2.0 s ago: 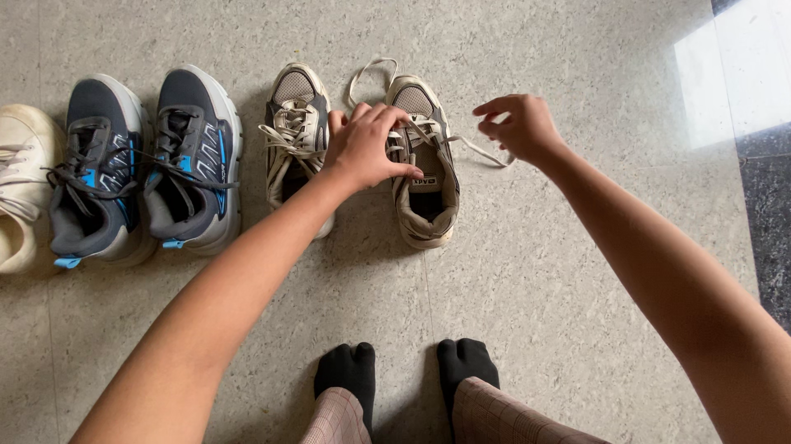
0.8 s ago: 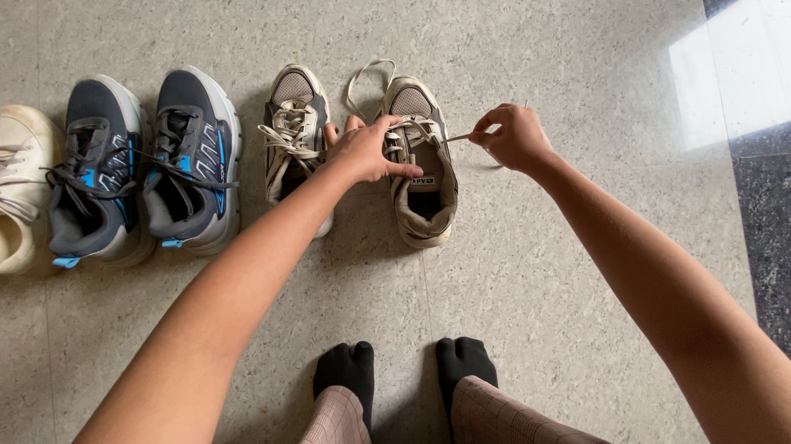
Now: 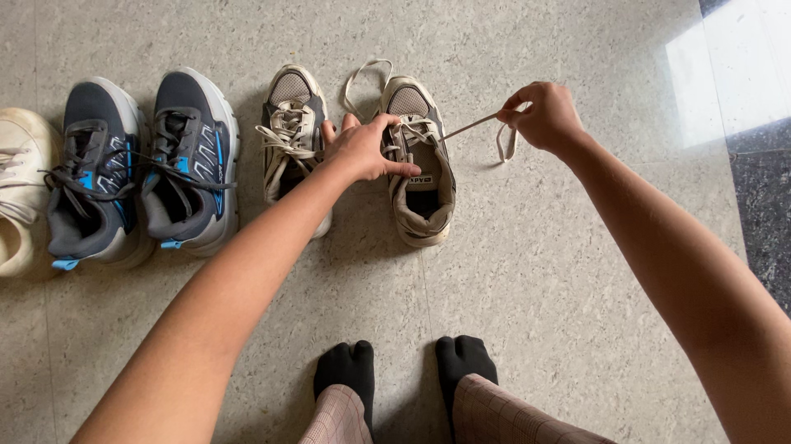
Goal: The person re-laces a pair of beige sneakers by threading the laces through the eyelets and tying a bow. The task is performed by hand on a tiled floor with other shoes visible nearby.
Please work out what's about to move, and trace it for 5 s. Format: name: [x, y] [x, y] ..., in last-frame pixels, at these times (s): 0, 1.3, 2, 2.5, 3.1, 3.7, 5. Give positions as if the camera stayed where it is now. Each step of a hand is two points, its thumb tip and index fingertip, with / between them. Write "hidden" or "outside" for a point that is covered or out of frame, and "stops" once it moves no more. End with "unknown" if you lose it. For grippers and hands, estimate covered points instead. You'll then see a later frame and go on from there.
beige shoelace: [429, 131] [429, 131] [418, 127] [419, 127] [417, 125] [409, 121] [408, 118]
left hand: [422, 182]/[396, 122] [422, 179]/[395, 123] [422, 177]/[394, 122] [422, 179]/[395, 121] [424, 178]/[396, 120] [404, 140]/[386, 124] [401, 78]/[404, 96]
right hand: [500, 117]/[505, 113] [525, 117]/[536, 115] [450, 154]/[447, 137] [438, 132]/[440, 138] [455, 130]/[453, 136] [461, 127]/[458, 135] [411, 135]/[412, 148]

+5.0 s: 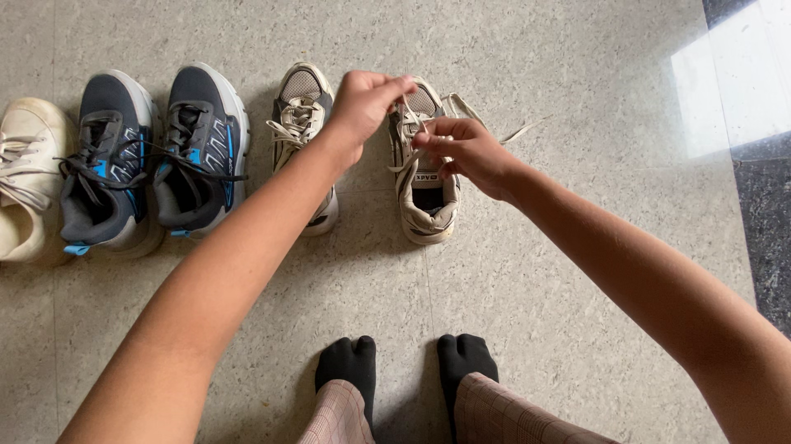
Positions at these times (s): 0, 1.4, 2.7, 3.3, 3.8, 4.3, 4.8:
beige shoelace: [417, 121] [427, 120] [435, 136] [431, 134] stops
left hand: [411, 81]/[413, 99] [427, 127]/[425, 113] [443, 148]/[439, 142] [424, 147]/[421, 152] [425, 150]/[423, 153] [432, 151]/[429, 152] [432, 152]/[428, 156]
right hand: [418, 138]/[419, 151] [466, 135]/[464, 130] [450, 142]/[453, 139] [437, 170]/[455, 161] [452, 159]/[455, 164] stops

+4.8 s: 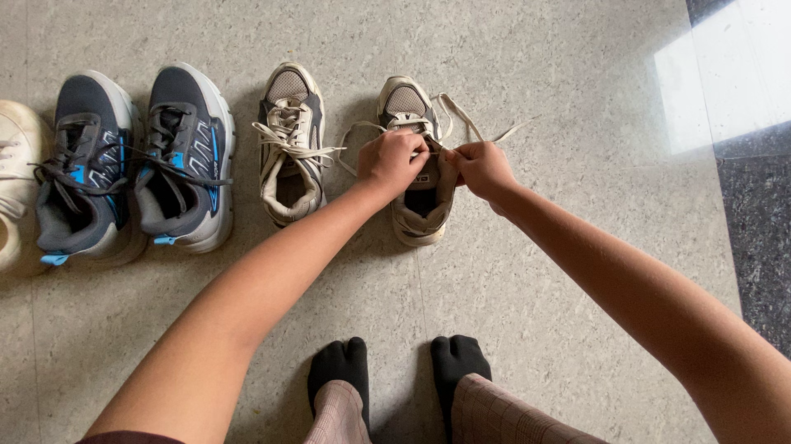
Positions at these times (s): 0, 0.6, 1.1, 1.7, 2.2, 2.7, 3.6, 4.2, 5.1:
beige shoelace: [421, 128] [422, 127] [421, 126] [426, 133] [425, 134] [427, 136] [433, 138] [443, 136] [427, 137]
left hand: [426, 152]/[421, 155] [425, 155]/[421, 157] [424, 152]/[421, 156] [432, 166]/[422, 137] [418, 181]/[404, 119] stops
right hand: [447, 152]/[445, 165] [439, 167]/[441, 164] [430, 169]/[441, 174] [448, 150]/[445, 150] [442, 153]/[442, 154] [452, 148]/[453, 154] [497, 131]/[496, 135] [544, 109]/[542, 110] [449, 159]/[458, 156]

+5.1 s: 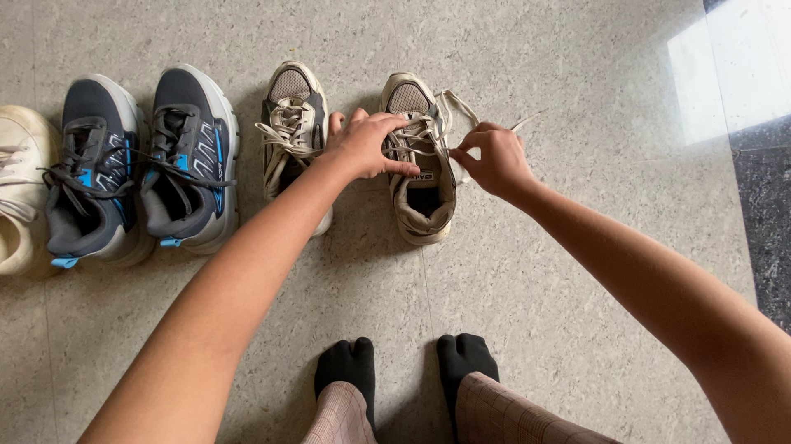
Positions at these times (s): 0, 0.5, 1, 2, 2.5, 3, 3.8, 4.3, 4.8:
right hand: [451, 156]/[460, 153] [465, 149]/[472, 152] [516, 127]/[525, 128] [470, 140]/[470, 124] [451, 152]/[455, 146] [474, 136]/[477, 131] [448, 156]/[444, 145] [453, 151]/[443, 148] [451, 145]/[446, 140]

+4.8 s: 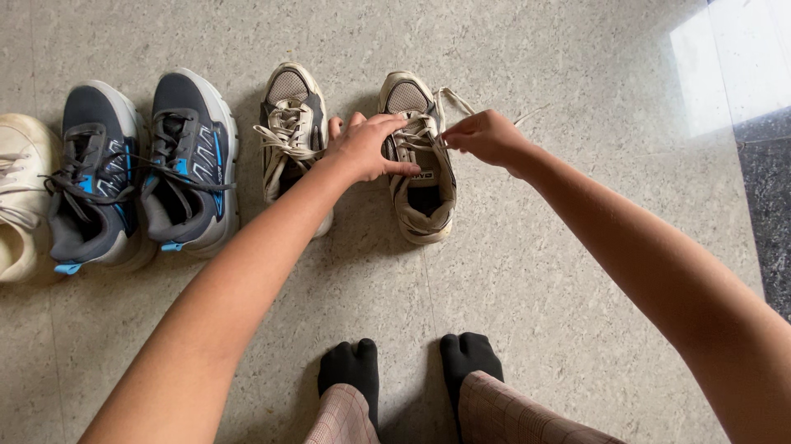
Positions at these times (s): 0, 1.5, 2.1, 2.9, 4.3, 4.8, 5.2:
left hand: [420, 183]/[404, 122] [431, 133]/[425, 132] [419, 166]/[396, 159] [409, 168]/[395, 156] [392, 162]/[390, 161] [397, 167]/[395, 165] [406, 163]/[399, 163]
right hand: [449, 142]/[444, 138] outside/[554, 9] outside/[551, 9] [427, 150]/[432, 144] [407, 163]/[412, 156] [409, 164]/[415, 164] [414, 164]/[414, 161]

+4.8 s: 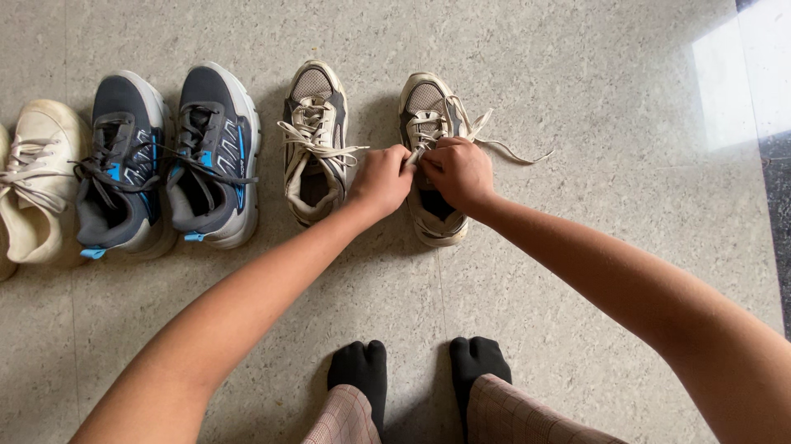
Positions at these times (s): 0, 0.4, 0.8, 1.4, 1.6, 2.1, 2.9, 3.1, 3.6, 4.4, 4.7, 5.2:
beige shoelace: [438, 130] [437, 129] [438, 128] [440, 134] [438, 134] [435, 134] [436, 133] [437, 134] [438, 134] [421, 133] [427, 132] [431, 132]
left hand: [412, 166]/[410, 164] [421, 163]/[414, 162] [413, 154]/[412, 155] [410, 152]/[405, 156] [405, 148]/[400, 154] [365, 128]/[371, 140] [358, 108]/[356, 107] [399, 140]/[400, 131] [404, 141]/[402, 144] [310, 79]/[312, 88] [388, 133]/[395, 124] [401, 143]/[414, 148]
right hand: [424, 163]/[429, 164] [429, 164]/[429, 160] [432, 158]/[428, 154] [452, 174]/[465, 150] [454, 185]/[469, 168] [452, 184]/[466, 154] stops

